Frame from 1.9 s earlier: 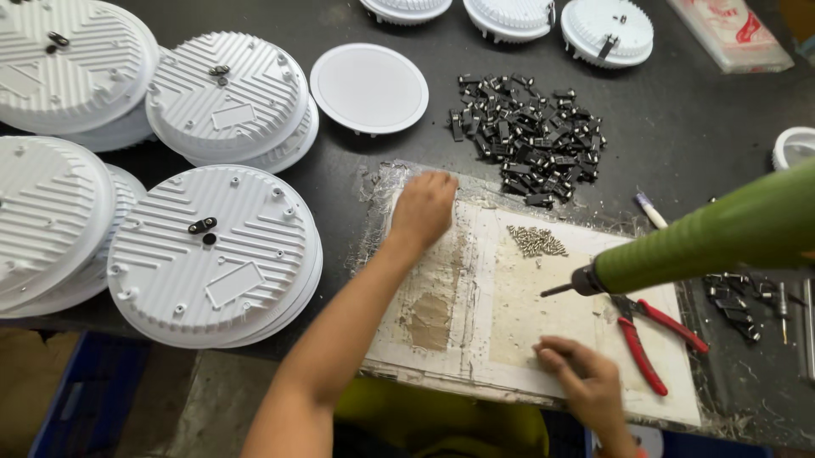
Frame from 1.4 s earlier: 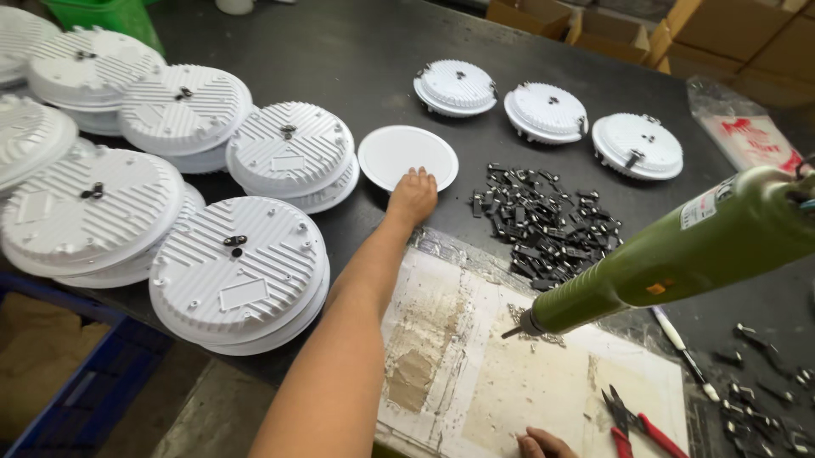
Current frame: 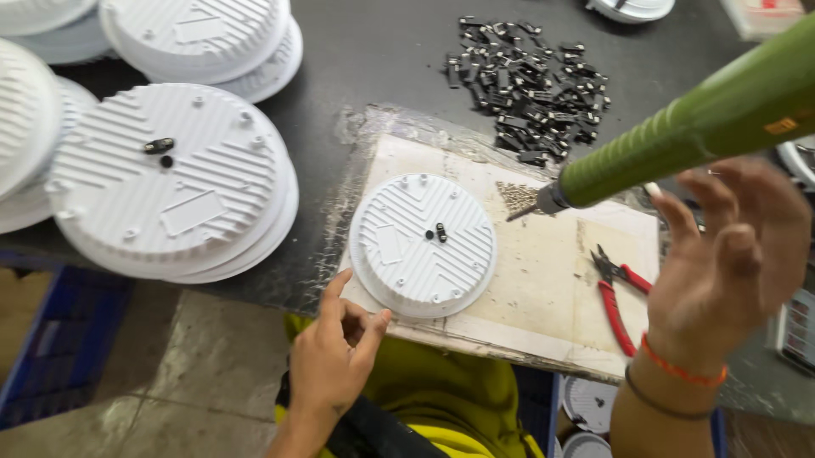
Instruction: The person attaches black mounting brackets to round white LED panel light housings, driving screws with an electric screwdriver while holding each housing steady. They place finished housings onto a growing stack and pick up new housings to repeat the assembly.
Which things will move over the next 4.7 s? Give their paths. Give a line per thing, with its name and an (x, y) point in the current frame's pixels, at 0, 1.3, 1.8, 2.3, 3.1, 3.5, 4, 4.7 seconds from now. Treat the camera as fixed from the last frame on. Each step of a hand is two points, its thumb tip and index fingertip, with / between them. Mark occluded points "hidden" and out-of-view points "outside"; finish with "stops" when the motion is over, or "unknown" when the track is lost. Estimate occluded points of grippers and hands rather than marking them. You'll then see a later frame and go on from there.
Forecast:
white round LED panel housing: (423, 244) (428, 226) stops
green electric screwdriver: (688, 134) (630, 250) (626, 250) (620, 237) (690, 172) stops
black spring mounting bracket: hidden hidden hidden hidden (459, 58) (438, 74) (461, 291) (462, 319)
black spring mounting bracket: hidden hidden hidden hidden hidden (452, 74) (424, 109) (424, 109)
left hand: (393, 318)/(358, 273) (474, 292)/(453, 225) (474, 292)/(450, 222) (472, 292)/(449, 223) (468, 51)/(448, 47) (443, 66)/(437, 48) (457, 294)/(449, 275) (452, 322)/(449, 318)
right hand: (714, 241)/(727, 190) (578, 230)/(612, 210) (577, 233)/(608, 211) (553, 230)/(584, 206) (562, 291)/(551, 281) (548, 291)/(540, 288) (489, 325)/(485, 308) (477, 325)/(474, 317)

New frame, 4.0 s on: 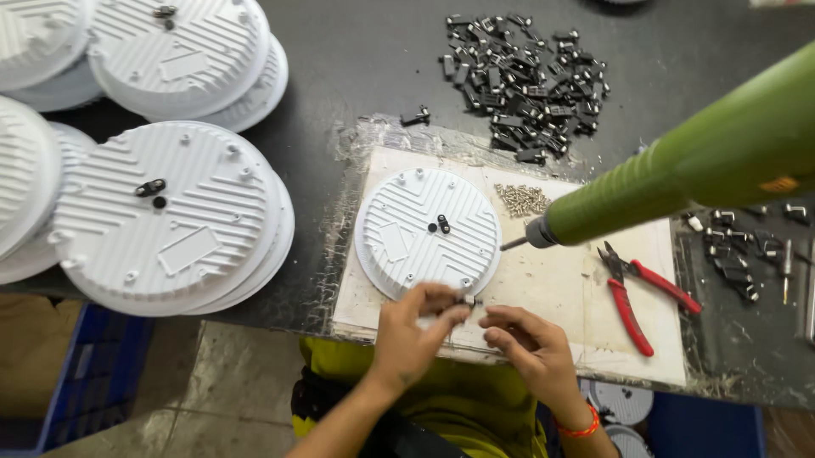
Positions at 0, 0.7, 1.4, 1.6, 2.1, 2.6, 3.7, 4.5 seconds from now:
green electric screwdriver: (688, 162) (688, 162) (688, 162) (688, 162) (688, 162) (688, 162) (688, 162) (637, 174)
black spring mounting bracket: (466, 300) (469, 328) (468, 354) (463, 320) (461, 295) (462, 291) hidden hidden
left hand: (461, 304)/(453, 284) (458, 332)/(455, 328) (460, 355)/(460, 359) (463, 325)/(446, 319) (452, 281)/(447, 266) (459, 292)/(449, 290) (455, 284)/(452, 281) (459, 280)/(459, 283)
right hand: (499, 330)/(494, 313) (485, 332)/(482, 324) (481, 357)/(480, 359) (474, 330)/(475, 330) (448, 314)/(468, 310) (538, 235)/(535, 222) (479, 284)/(476, 276) (627, 158)/(656, 134)

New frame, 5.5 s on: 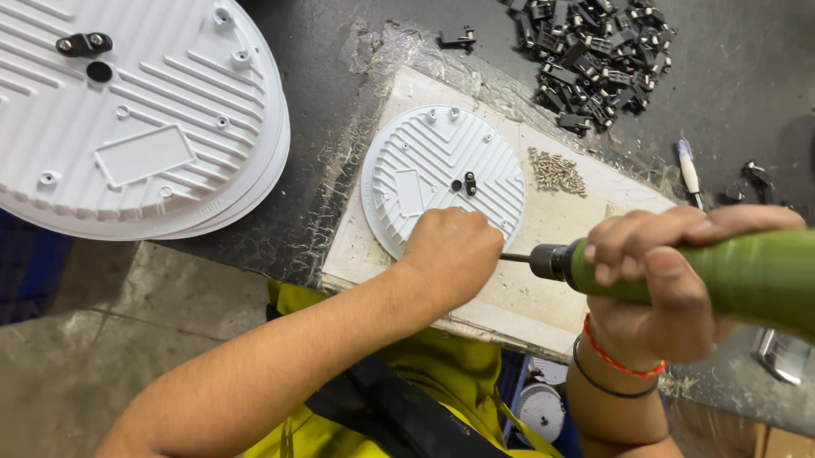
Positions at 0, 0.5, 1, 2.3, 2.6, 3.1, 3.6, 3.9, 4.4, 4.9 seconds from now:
green electric screwdriver: (688, 271) (657, 263) (741, 265) outside outside outside outside outside (783, 275) (718, 288)
left hand: (476, 252)/(472, 257) (480, 260)/(476, 265) (459, 281)/(459, 196) (471, 276)/(457, 198) (471, 275)/(458, 197) (471, 276)/(456, 198) (470, 275)/(457, 200) (469, 276)/(457, 201) (487, 273)/(447, 181) (488, 273)/(447, 180)
right hand: (675, 254)/(709, 234) (648, 270)/(692, 231) (810, 322)/(720, 221) (543, 196)/(537, 186) (541, 195)/(539, 190) (541, 282)/(543, 272) (479, 260)/(480, 253) (475, 253)/(480, 242) (709, 234)/(732, 222) (627, 238)/(647, 227)

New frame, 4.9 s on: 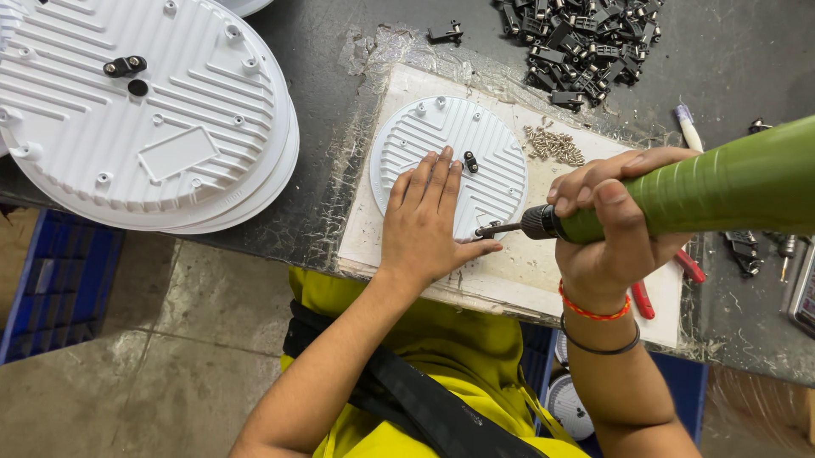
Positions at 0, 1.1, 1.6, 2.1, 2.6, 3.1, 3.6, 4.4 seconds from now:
green electric screwdriver: (681, 195) (643, 197) (620, 182) outside outside (693, 196) (676, 201) (673, 202)
right hand: (616, 184)/(636, 173) (590, 192)/(623, 174) (599, 187)/(626, 165) outside/(739, 116) outside/(750, 153) outside/(709, 161) outside/(694, 168) outside/(716, 171)

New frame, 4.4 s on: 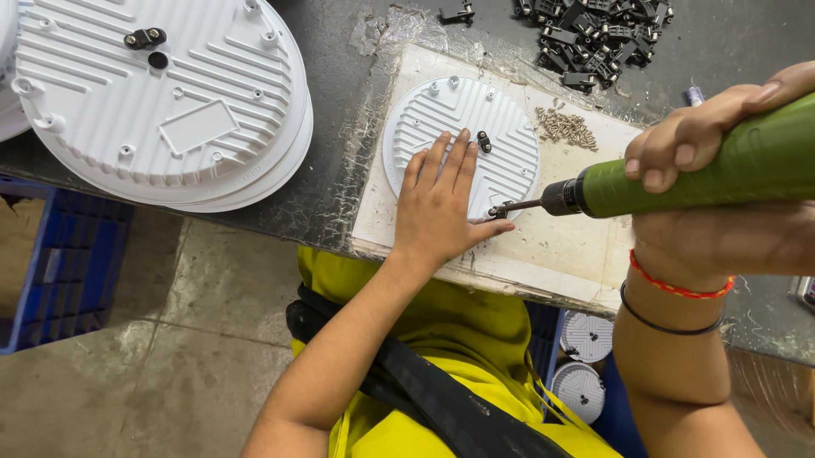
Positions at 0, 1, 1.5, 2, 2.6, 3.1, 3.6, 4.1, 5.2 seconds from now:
white round LED panel housing: (461, 153) (461, 153) (464, 155) (478, 226) (467, 242) (475, 173) (486, 142) stops
green electric screwdriver: (700, 165) (665, 184) (682, 171) (679, 153) outside outside (726, 187) (718, 169) (778, 148)
black spring mounting bracket: (499, 211) (499, 211) hidden hidden (433, 168) (471, 96) (476, 65) stops
right hand: outside/(738, 142) (797, 217)/(717, 152) (740, 151)/(702, 138) (720, 119)/(710, 123) outside (763, 189)/(755, 159) (681, 192)/(704, 162) (688, 176)/(704, 150) (762, 185)/(782, 123)

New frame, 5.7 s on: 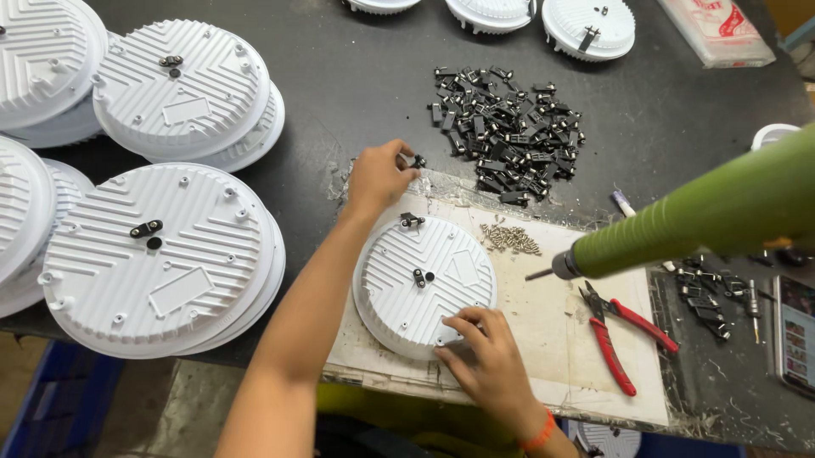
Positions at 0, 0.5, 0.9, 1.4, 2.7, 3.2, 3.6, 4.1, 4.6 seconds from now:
black spring mounting bracket: (411, 162) (440, 341) (443, 350) (444, 363) (443, 322) (445, 314) (445, 327) (456, 313) (449, 322)
left hand: (424, 169)/(414, 148) (433, 356)/(433, 328) (430, 357)/(430, 346) (433, 367)/(430, 362) (433, 309)/(434, 283) (443, 311)/(429, 313) (442, 327)/(433, 324) (453, 319)/(448, 315) (447, 325)/(439, 322)
right hand: (443, 353)/(451, 324) (457, 346)/(447, 341) (461, 353)/(454, 343) (458, 362)/(455, 360) (430, 336)/(452, 334) (463, 333)/(450, 305) (506, 256)/(501, 243) (510, 267)/(513, 267) (511, 280)/(511, 274)

